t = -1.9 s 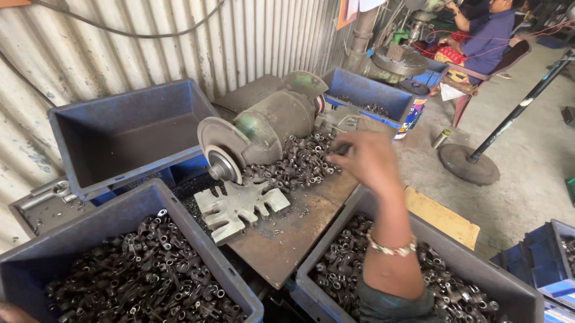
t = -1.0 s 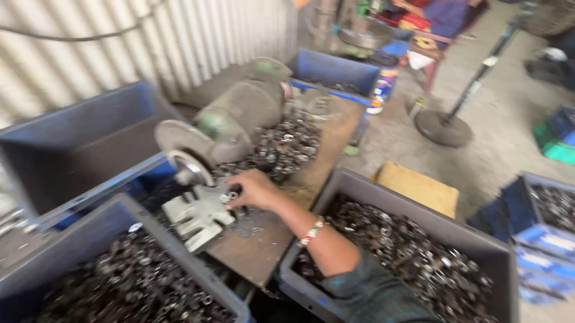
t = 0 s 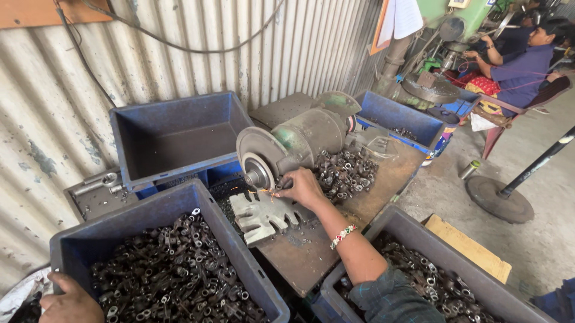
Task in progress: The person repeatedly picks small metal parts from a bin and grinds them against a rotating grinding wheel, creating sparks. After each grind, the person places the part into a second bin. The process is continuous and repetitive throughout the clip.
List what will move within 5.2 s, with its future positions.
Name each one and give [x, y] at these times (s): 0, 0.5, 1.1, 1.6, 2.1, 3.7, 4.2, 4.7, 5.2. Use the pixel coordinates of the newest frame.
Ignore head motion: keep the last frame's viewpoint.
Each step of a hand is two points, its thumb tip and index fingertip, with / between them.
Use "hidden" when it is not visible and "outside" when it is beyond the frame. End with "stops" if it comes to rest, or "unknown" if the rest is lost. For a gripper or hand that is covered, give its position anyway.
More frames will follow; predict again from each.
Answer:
small dark metal rocker arm: [281, 187] [290, 189] [270, 194] [267, 192] [268, 191] hidden hidden hidden hidden
small dark metal rocker arm: hidden hidden hidden hidden hidden [272, 214] [273, 217] [273, 202] [269, 194]
left hand: [58, 281]/[36, 264] [66, 286]/[44, 269] [42, 299]/[12, 276] [51, 302]/[19, 277] [61, 299]/[31, 275] unknown
right hand: [278, 196]/[284, 185] [285, 199]/[292, 186] [274, 202]/[270, 198] [266, 200]/[270, 188] [279, 196]/[273, 191] [272, 234]/[272, 220] [271, 229]/[270, 212] [263, 215]/[272, 201] [264, 205]/[268, 191]

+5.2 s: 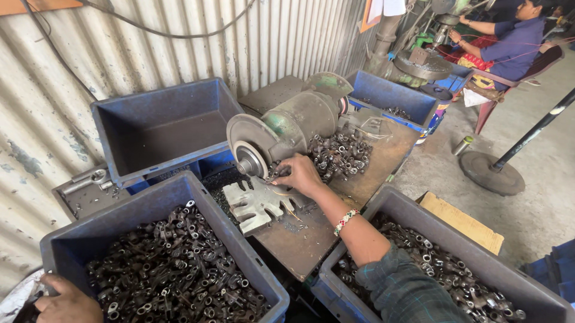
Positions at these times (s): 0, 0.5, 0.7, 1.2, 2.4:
left hand: [61, 284]/[34, 267] [49, 267]/[28, 281] [51, 274]/[27, 262] [59, 276]/[37, 258] [86, 288]/[53, 266]
right hand: [274, 185]/[277, 171] [272, 183]/[276, 171] [273, 182]/[279, 171] [285, 186]/[283, 179] [285, 179]/[282, 175]

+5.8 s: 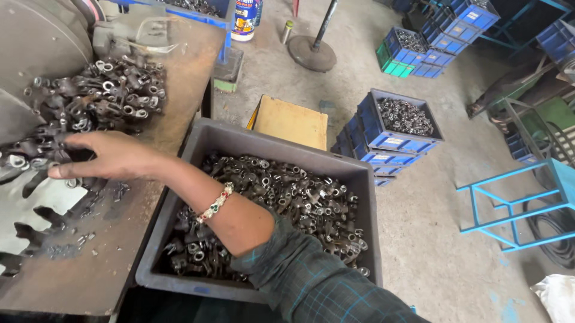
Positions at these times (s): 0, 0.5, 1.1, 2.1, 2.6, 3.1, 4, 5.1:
small dark metal rocker arm: [68, 157] [59, 163] [53, 174] outside outside outside outside hidden
right hand: [56, 178]/[67, 136] [44, 186]/[39, 170] [46, 198]/[42, 169] outside outside outside outside [82, 140]/[39, 130]

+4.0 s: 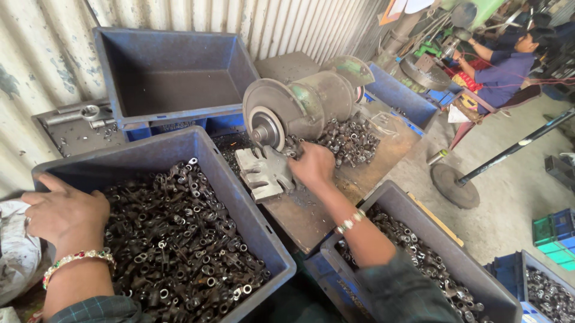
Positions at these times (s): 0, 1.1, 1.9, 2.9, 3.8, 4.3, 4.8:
small dark metal rocker arm: hidden hidden [305, 162] [301, 156] [296, 150] [291, 155] [289, 151]
right hand: [286, 158]/[299, 153] [338, 160]/[324, 145] [302, 166]/[301, 153] [292, 163]/[301, 152] [285, 158]/[294, 148] [295, 162]/[297, 152] [283, 156]/[295, 151]

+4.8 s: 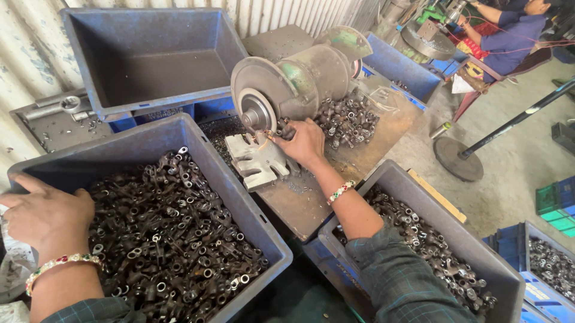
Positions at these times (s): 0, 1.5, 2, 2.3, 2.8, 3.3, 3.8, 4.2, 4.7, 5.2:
small dark metal rocker arm: hidden hidden [319, 128] [284, 156] [292, 146] [283, 133] [286, 133] [285, 130] [283, 134] [284, 136]
right hand: [274, 140]/[287, 134] [343, 135]/[329, 123] [316, 135]/[318, 123] [280, 164]/[278, 150] [286, 156]/[292, 141] [279, 143]/[284, 131] [279, 143]/[286, 130] [289, 141]/[289, 131] [280, 143]/[287, 131] [277, 145]/[288, 136]

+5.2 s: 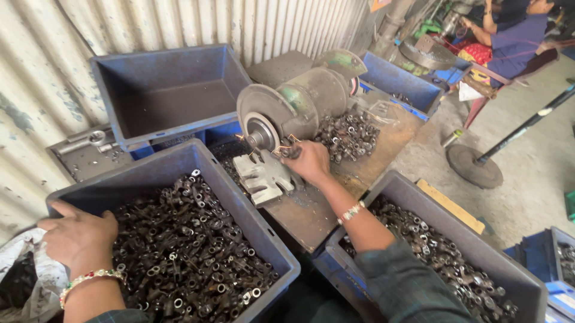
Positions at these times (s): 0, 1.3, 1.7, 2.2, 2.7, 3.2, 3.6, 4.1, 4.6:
small dark metal rocker arm: hidden hidden [336, 155] [303, 160] [300, 155] [292, 149] stops
left hand: [108, 212]/[42, 202] [105, 215]/[50, 213] [103, 218]/[35, 205] [105, 216]/[41, 206] [108, 215]/[41, 205] [107, 214]/[40, 202] [107, 216]/[43, 206] [111, 213]/[49, 201] [108, 214]/[46, 202]
right hand: [281, 161]/[291, 152] [355, 141]/[355, 132] [339, 162]/[338, 147] [298, 166]/[298, 153] [291, 165]/[299, 150] [283, 158]/[288, 147] [285, 159]/[292, 146] [295, 152]/[295, 146] [284, 159]/[293, 149]

